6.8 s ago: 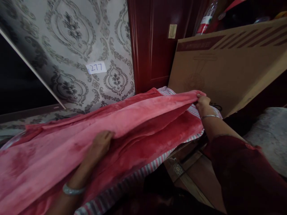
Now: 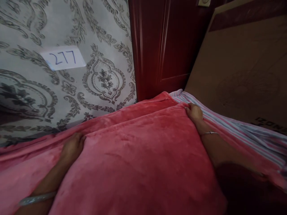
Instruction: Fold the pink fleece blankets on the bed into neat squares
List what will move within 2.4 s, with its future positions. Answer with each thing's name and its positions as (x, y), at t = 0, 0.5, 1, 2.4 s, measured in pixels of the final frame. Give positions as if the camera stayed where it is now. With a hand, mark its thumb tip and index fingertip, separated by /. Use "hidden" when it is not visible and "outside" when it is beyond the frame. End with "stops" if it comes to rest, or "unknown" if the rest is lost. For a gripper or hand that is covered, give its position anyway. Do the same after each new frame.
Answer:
pink fleece blanket: (121, 160) (122, 155) (123, 150) (128, 154)
left hand: (85, 137)/(86, 138) (89, 138)/(89, 138) (89, 137)/(89, 138) (115, 125)/(114, 130)
right hand: (185, 107)/(186, 105) (186, 104)/(186, 105) (183, 101)/(184, 105) (153, 113)/(152, 114)

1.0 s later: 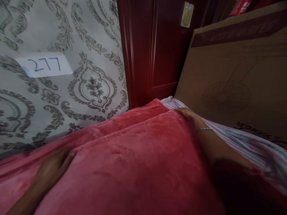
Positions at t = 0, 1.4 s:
pink fleece blanket: (114, 166) (120, 170)
left hand: (74, 153)/(74, 154) (105, 137)/(105, 142)
right hand: (174, 109)/(175, 113) (146, 121)/(146, 123)

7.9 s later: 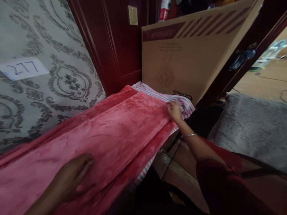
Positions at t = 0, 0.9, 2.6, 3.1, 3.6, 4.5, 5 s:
pink fleece blanket: (94, 148) (98, 153) (98, 147) (98, 145) (100, 136) (98, 137) (101, 135)
left hand: (89, 165)/(94, 163) (88, 124)/(88, 129) (90, 118)/(85, 121) (95, 120)/(92, 119) (133, 161)/(138, 144) (127, 141)/(130, 141) (135, 142)/(137, 131)
right hand: (169, 107)/(166, 104) (127, 104)/(124, 103) (117, 103)/(117, 105) (119, 107)/(117, 103) (162, 106)/(162, 102) (166, 104)/(166, 101) (159, 108)/(159, 106)

